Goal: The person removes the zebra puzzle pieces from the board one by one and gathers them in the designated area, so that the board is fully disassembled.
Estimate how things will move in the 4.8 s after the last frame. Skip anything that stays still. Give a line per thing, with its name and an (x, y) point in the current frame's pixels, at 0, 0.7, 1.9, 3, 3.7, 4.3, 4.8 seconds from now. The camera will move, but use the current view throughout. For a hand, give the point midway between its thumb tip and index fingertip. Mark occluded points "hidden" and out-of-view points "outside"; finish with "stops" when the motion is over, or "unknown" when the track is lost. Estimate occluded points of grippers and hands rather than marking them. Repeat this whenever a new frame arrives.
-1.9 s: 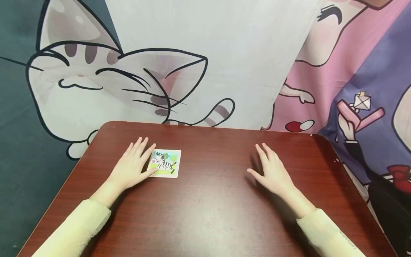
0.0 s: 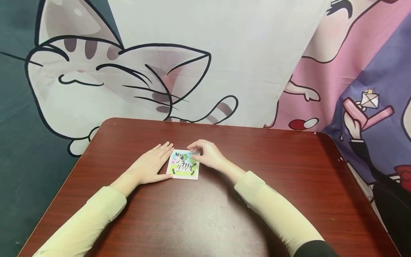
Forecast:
blue puzzle piece with zebra ear: (177, 155) (177, 155) (178, 155) (178, 152) (199, 146) (214, 150) (214, 151)
right hand: (188, 153) (176, 155) (176, 155) (177, 151) (199, 144) (214, 148) (214, 149)

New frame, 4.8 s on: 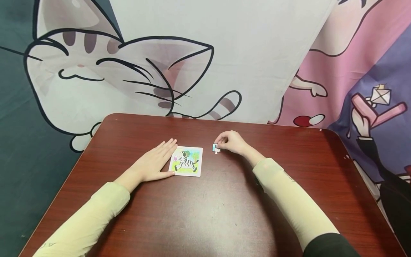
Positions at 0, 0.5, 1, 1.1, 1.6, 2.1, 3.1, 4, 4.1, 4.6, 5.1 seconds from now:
right hand: (216, 145) (216, 146) (215, 141) (212, 141) (198, 143) (185, 148) (181, 153) stops

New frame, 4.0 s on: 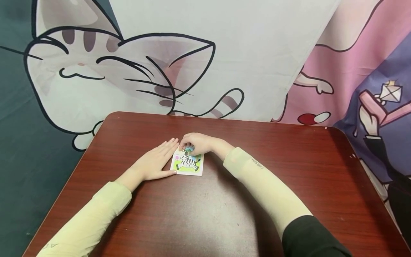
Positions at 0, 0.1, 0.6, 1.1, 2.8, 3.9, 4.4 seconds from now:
puzzle piece with dark green tree: (188, 151) (188, 151) (188, 151) (189, 150) (186, 146) (225, 146) (235, 148)
right hand: (184, 152) (184, 152) (184, 153) (185, 153) (185, 147) (224, 146) (234, 148)

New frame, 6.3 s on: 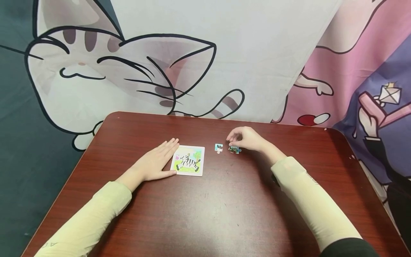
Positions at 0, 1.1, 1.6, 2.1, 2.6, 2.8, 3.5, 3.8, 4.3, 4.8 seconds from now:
right hand: (228, 144) (199, 151) (192, 152) stops

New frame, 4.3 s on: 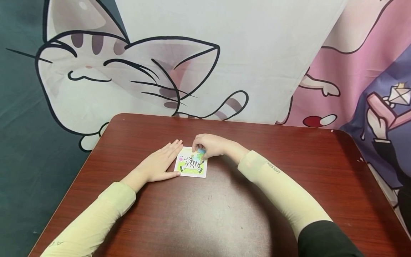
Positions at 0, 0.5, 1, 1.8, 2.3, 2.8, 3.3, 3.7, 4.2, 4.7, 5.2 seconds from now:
lime green and blue puzzle piece: (201, 153) (201, 153) (201, 152) (217, 149) (234, 148) (248, 149) (255, 152) stops
right hand: (197, 156) (198, 155) (199, 152) (215, 145) (231, 144) (245, 145) (252, 148) (253, 149) (253, 150) (253, 150) (249, 145)

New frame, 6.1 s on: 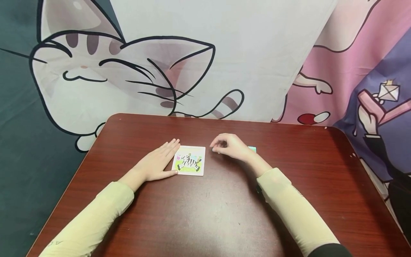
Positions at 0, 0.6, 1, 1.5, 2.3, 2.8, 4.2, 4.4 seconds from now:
right hand: (212, 149) (193, 153) (187, 155) (182, 158) stops

